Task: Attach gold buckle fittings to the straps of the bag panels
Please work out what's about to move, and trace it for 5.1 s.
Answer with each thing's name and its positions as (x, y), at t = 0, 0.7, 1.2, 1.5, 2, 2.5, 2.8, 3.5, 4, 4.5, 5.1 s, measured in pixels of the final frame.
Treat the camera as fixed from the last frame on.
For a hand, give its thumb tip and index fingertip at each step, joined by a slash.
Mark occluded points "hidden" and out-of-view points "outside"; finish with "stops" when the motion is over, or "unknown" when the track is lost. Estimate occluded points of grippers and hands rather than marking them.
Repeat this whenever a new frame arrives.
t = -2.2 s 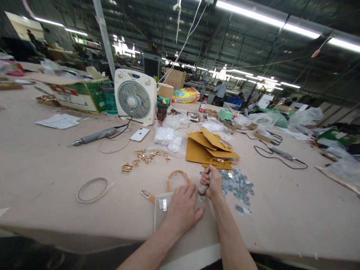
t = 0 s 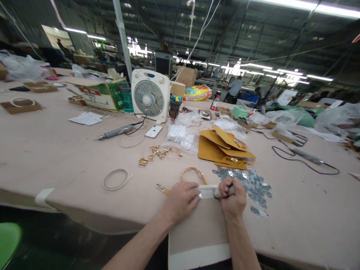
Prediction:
beige bag panel with yellow handle: (200, 224) (199, 224) (199, 223) (201, 225) (201, 223) (202, 217) (201, 216) (201, 215) stops
grey wrapped hand tool: (224, 192) (211, 203) (217, 198) (216, 190) (208, 193) (207, 184) (208, 186) (211, 183) (205, 187) (206, 188) (204, 185)
left hand: (198, 198)/(202, 195) (196, 198)/(201, 195) (196, 201)/(201, 191) (196, 200)/(199, 193) (196, 198)/(199, 192) (196, 192)/(199, 189) (194, 193)/(198, 190) (194, 194)/(195, 190) (195, 194)/(199, 190) (194, 194)/(197, 191) (194, 195)/(196, 191)
right hand: (234, 180)/(229, 187) (217, 193)/(210, 203) (225, 187)/(216, 197) (206, 188)/(206, 188) (200, 192)/(198, 193) (198, 187)/(198, 189) (198, 188)/(198, 190) (203, 180)/(205, 184) (215, 175)/(211, 186) (208, 177)/(207, 189) (205, 170)/(205, 182)

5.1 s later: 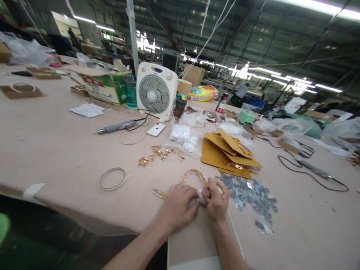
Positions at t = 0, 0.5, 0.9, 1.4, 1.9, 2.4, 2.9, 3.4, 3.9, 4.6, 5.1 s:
beige bag panel with yellow handle: (201, 229) (201, 230) (201, 230) (202, 230) (200, 232) (203, 236) (204, 235) (205, 233) (204, 233) (201, 227) (201, 227)
grey wrapped hand tool: (210, 196) (207, 191) (210, 195) (210, 194) (216, 204) (222, 217) (226, 219) (230, 220) (218, 207) (208, 203) hidden
left hand: (197, 204)/(200, 200) (198, 204)/(199, 201) (198, 204)/(197, 201) (198, 203)/(198, 201) (198, 206)/(198, 201) (202, 216)/(202, 199) (198, 206)/(202, 194) (198, 204)/(200, 195) (196, 201)/(200, 190) (198, 196)/(200, 192) (201, 211)/(199, 197)
right hand: (212, 179)/(211, 192) (209, 168)/(210, 180) (206, 182)/(208, 195) (209, 181)/(210, 196) (224, 189)/(223, 203) (229, 203)/(223, 211) unknown

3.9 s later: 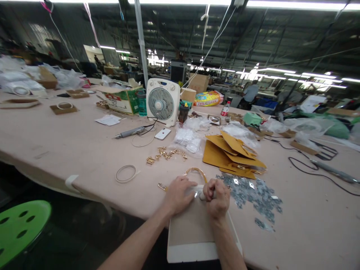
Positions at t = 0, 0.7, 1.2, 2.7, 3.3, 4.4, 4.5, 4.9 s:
beige bag panel with yellow handle: (200, 221) (196, 215) (197, 215) (201, 217) (202, 215) (195, 214) stops
grey wrapped hand tool: (208, 195) (200, 192) hidden (201, 185) (201, 184) (212, 184) stops
left hand: (193, 194)/(197, 185) (195, 189)/(198, 187) (197, 202)/(196, 190) (205, 201)/(198, 186) (206, 199)/(197, 187) (194, 198)/(194, 177) (185, 194)/(188, 177) (178, 200)/(184, 187)
right hand: (218, 181)/(212, 190) (199, 185)/(197, 196) unknown

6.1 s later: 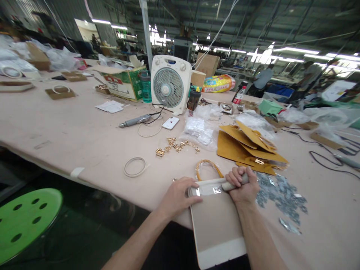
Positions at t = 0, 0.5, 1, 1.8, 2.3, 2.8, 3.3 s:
grey wrapped hand tool: (235, 183) (233, 183) (220, 195) (203, 196) (205, 189) (201, 188) (199, 191)
left hand: (201, 202)/(200, 190) (196, 194)/(200, 187) (195, 194)/(199, 185) (194, 193)/(200, 185) (191, 194)/(200, 184) (192, 195)/(201, 189) (189, 193)/(202, 193)
right hand: (248, 168)/(243, 175) (247, 168)/(242, 175) (237, 181)/(230, 192) (210, 184)/(204, 195) (216, 173)/(209, 184) (203, 172)/(199, 183) (203, 176)/(203, 191)

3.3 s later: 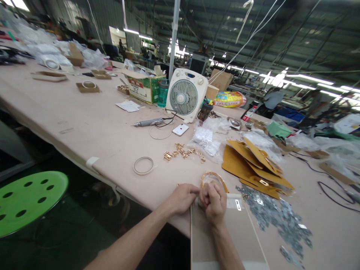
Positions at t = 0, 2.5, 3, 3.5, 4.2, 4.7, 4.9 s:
grey wrapped hand tool: (206, 199) hidden hidden hidden outside stops
strip of off-white tape: (92, 162) (92, 162) (90, 166) (86, 222) outside (182, 240) (178, 217)
left hand: (193, 200)/(206, 203) (123, 186)/(124, 177) (88, 160)/(86, 171) (119, 175)/(117, 184) (183, 232)/(179, 239) (187, 236)/(181, 249) (190, 213)/(175, 221)

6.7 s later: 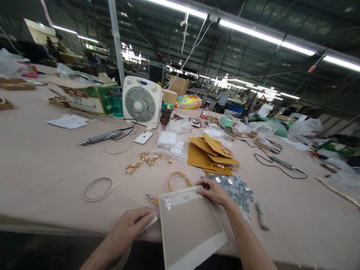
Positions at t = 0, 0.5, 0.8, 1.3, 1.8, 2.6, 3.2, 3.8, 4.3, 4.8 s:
beige bag panel with yellow handle: (190, 224) (188, 228) (188, 231) (188, 231) (188, 231) (188, 231) (188, 231) (189, 227) (189, 228) (187, 232)
strip of off-white tape: (151, 221) (148, 227) (144, 230) (145, 234) (130, 254) (132, 238) (127, 244) (136, 233) (120, 256) (145, 225)
left hand: (155, 215)/(159, 223) (145, 231)/(155, 199) (146, 231)/(156, 200) (142, 236)/(157, 205) (148, 231)/(155, 225) (146, 213)/(148, 218) (145, 212)/(149, 213) (148, 214)/(152, 211) (147, 217)/(154, 205) (144, 226)/(152, 199)
right hand: (198, 191)/(196, 186) (194, 186)/(194, 183) (148, 226)/(142, 222) (149, 227)/(144, 227) (155, 225)/(153, 229) (190, 201)/(188, 204) (186, 196)/(186, 201) (183, 196)/(181, 186) (187, 191)/(185, 187) (151, 220)/(145, 213)

